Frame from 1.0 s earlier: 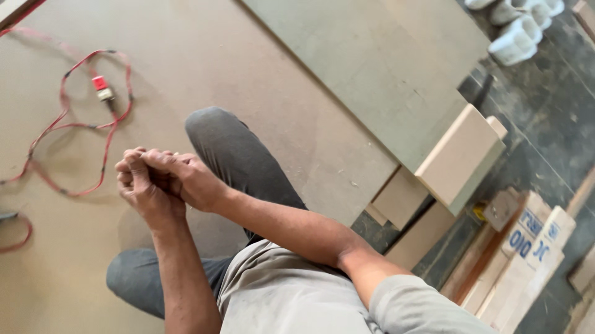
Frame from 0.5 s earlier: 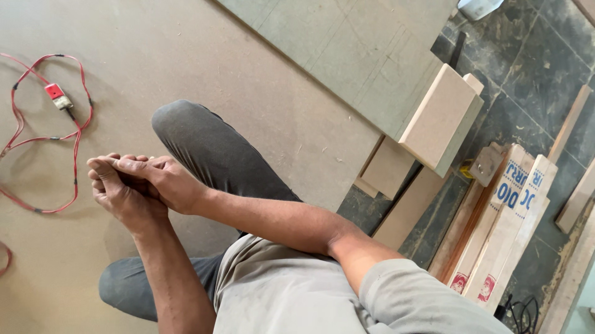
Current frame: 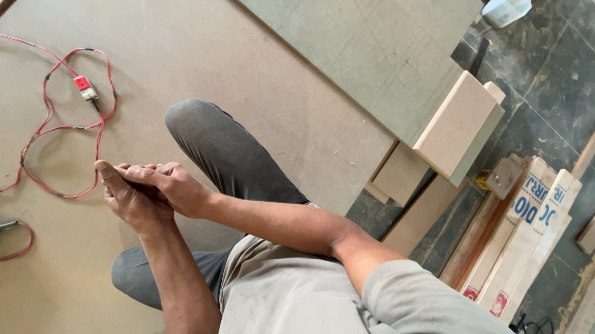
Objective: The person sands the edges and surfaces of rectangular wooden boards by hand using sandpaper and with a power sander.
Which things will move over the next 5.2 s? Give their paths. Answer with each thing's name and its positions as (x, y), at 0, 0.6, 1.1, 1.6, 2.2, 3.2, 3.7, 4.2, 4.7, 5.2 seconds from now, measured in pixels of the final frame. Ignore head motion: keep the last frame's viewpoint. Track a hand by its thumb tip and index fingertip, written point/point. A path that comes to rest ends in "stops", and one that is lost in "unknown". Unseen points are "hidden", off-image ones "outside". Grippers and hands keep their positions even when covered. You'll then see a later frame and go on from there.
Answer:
left hand: (97, 171)/(130, 175) (91, 170)/(126, 179) (94, 168)/(128, 178) (95, 173)/(124, 179) (97, 170)/(129, 180) (93, 171)/(126, 179) (98, 170)/(129, 184) (107, 174)/(136, 182) (105, 188)/(125, 152) (115, 198)/(143, 171)
right hand: (139, 173)/(125, 180) (136, 182)/(127, 192) (137, 183)/(131, 194) (132, 196)/(126, 194) (133, 203)/(125, 189) (128, 204)/(121, 187) (132, 206)/(124, 190) (135, 203)/(127, 190) (116, 169)/(101, 148) (92, 189)/(79, 140)

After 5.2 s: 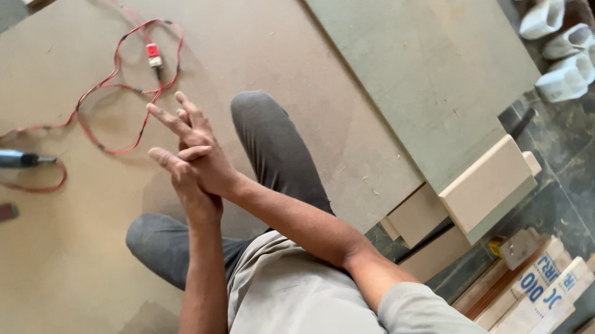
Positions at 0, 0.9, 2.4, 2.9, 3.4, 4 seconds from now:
left hand: (181, 168)/(207, 149) (134, 311)/(117, 305) outside outside outside (18, 293)/(20, 297)
right hand: (157, 153)/(159, 105) (119, 312)/(80, 287) (73, 330)/(62, 328) outside outside (26, 171)/outside

